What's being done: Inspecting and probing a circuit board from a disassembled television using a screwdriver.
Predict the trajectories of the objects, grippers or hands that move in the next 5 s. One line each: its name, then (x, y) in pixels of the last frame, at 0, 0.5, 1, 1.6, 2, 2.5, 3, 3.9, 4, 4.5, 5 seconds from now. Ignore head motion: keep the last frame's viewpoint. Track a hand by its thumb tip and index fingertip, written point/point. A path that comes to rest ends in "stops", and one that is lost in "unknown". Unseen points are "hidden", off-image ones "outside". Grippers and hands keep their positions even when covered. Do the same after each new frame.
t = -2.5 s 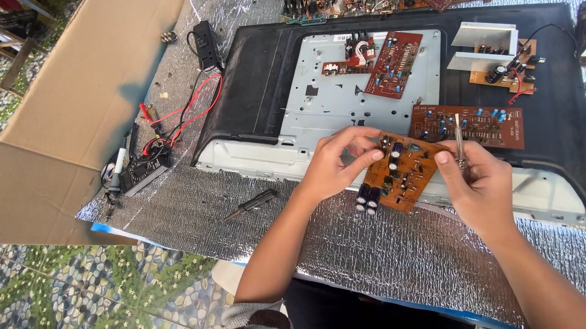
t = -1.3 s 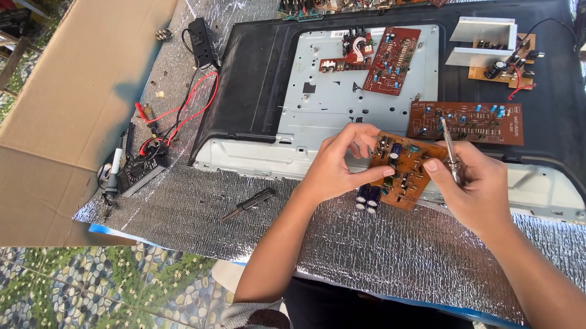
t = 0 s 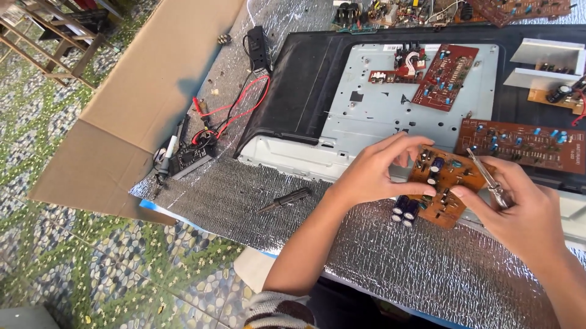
orange circuit board with large dark blue capacitors: (442, 186) (442, 175) (446, 178) (450, 180) (450, 181) (450, 181) (450, 183) (453, 182) stops
clear-handled tester screwdriver: (492, 181) (501, 175) (509, 179) (508, 186) (507, 188) (508, 189) (508, 190) (512, 189) stops
left hand: (430, 196)/(430, 146) (431, 181)/(421, 136) (434, 193)/(429, 145) (434, 188)/(425, 159) (438, 190)/(427, 163) (437, 190)/(429, 163) (439, 191)/(428, 165) (441, 190)/(431, 163) stops
right hand: (461, 195)/(485, 157) (474, 188)/(482, 171) (474, 191)/(489, 178) (474, 192)/(489, 177) (465, 200)/(488, 189) (473, 197)/(492, 187) (473, 197)/(494, 190) (476, 197)/(497, 189) (474, 198)/(497, 196) (482, 199)/(491, 185) (476, 199)/(494, 189)

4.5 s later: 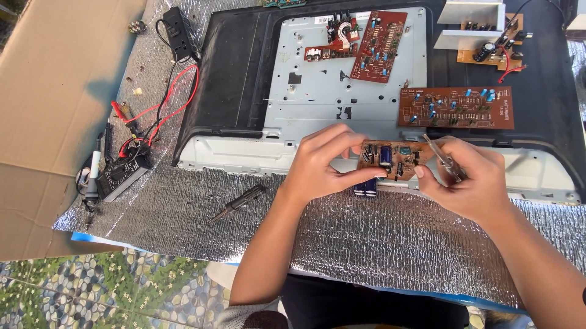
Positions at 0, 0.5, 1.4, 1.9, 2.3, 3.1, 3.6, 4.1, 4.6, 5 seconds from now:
left hand: (382, 172)/(369, 145) (383, 174)/(370, 147) (382, 174)/(369, 147) (385, 175)/(370, 148) (385, 174)/(370, 149) (385, 176)/(372, 148) (378, 177)/(364, 152) (362, 170)/(363, 153) (357, 168)/(365, 146) (364, 169)/(365, 152)

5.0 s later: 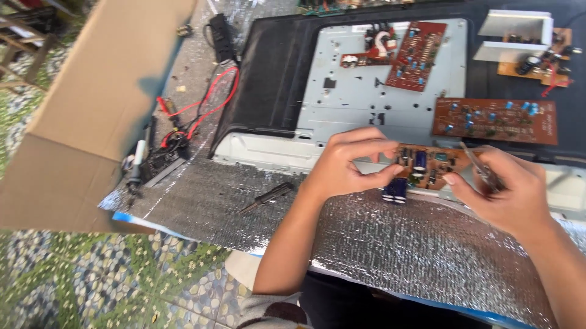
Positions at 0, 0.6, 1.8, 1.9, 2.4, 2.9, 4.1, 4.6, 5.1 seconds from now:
orange circuit board with large dark blue capacitors: (425, 168) (418, 164) (390, 111) (384, 104) (387, 114) (383, 128) (401, 145) stops
clear-handled tester screwdriver: (481, 168) (474, 161) (517, 131) (512, 130) (471, 148) (445, 157) (473, 177) (471, 157) (472, 154)
left hand: (396, 169)/(398, 151) (389, 173)/(384, 156) (368, 124)/(352, 139) (361, 117)/(347, 137) (362, 118)/(357, 133) (359, 117)/(366, 121) (372, 129)/(373, 141) (371, 127)/(373, 139) (371, 123)/(373, 140)
right hand: (449, 179)/(469, 169) (445, 168)/(462, 163) (513, 150)/(531, 127) (505, 150)/(527, 128) (462, 156)/(482, 136) (464, 169)/(457, 157) (475, 187)/(498, 165) (486, 167)/(495, 149) (487, 165)/(502, 145)

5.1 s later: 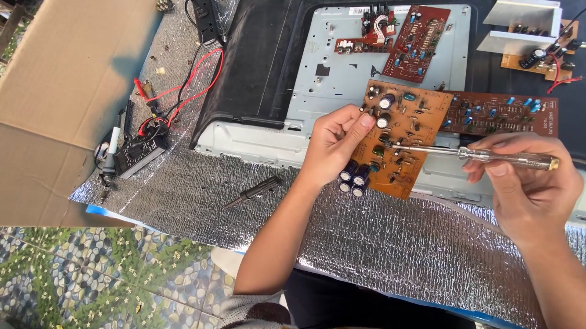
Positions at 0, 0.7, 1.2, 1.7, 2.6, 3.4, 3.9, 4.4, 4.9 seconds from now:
orange circuit board with large dark blue capacitors: (401, 139) (400, 141) (398, 139) (395, 141) (389, 137) (394, 137) (388, 120) stops
clear-handled tester screwdriver: (474, 154) (471, 154) (470, 151) (464, 148) (467, 145) (467, 144) (450, 167) (443, 163) (445, 163)
left hand: (370, 119)/(371, 137) (370, 121)/(367, 139) (370, 121)/(367, 139) (366, 122)/(367, 138) (366, 117)/(370, 132) (369, 118)/(375, 128) (359, 114)/(365, 123) (357, 113)/(364, 124) (357, 113)/(363, 127)
right hand: (489, 166)/(506, 146) (484, 165)/(498, 148) (485, 163)/(498, 144) (480, 159)/(491, 142) (480, 156)/(496, 140) (487, 156)/(495, 138) (445, 185)/(462, 168) (441, 183)/(454, 167) (443, 180)/(457, 165)

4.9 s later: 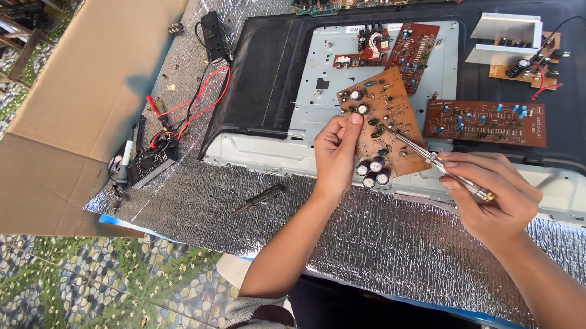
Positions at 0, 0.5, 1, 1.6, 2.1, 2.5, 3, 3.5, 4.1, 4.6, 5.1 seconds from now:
orange circuit board with large dark blue capacitors: (384, 125) (385, 129) (377, 125) (379, 123) (411, 126) (429, 139) (427, 144) (424, 142) (422, 141) (428, 140) (432, 141)
clear-handled tester screwdriver: (440, 164) (432, 161) (433, 162) (498, 178) (495, 182) (471, 191) (474, 189) (452, 196) (445, 194) (449, 187) (454, 182)
left hand: (355, 119)/(361, 133) (357, 120)/(366, 134) (347, 118)/(356, 130) (349, 118)/(359, 126) (388, 141)/(383, 131) (410, 163)/(396, 158) (411, 164)/(400, 156) (406, 159)/(399, 149) (403, 159)/(395, 147) (412, 158)/(404, 144) (419, 159)/(405, 158)
right hand: (438, 180)/(450, 166) (435, 180)/(444, 161) (434, 180)/(443, 166) (579, 165)/(557, 162) (462, 176)/(467, 160) (440, 194)/(443, 152) (444, 190)/(442, 155) (432, 191)/(434, 152) (441, 188)/(439, 153) (446, 179)/(443, 154) (453, 174)/(444, 155)

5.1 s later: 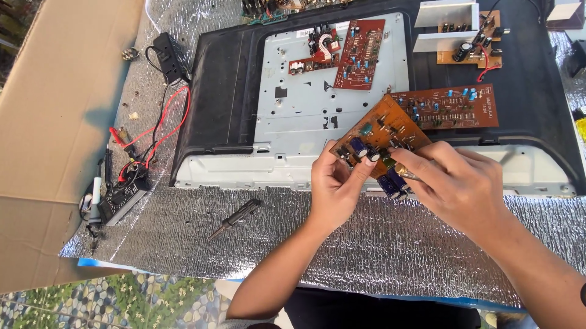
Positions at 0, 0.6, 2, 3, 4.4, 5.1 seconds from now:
right hand: (410, 168)/(397, 151) (415, 167)/(402, 152) (413, 165)/(406, 159) (408, 164)/(402, 155) (404, 159)/(409, 160) (405, 159)/(409, 159)

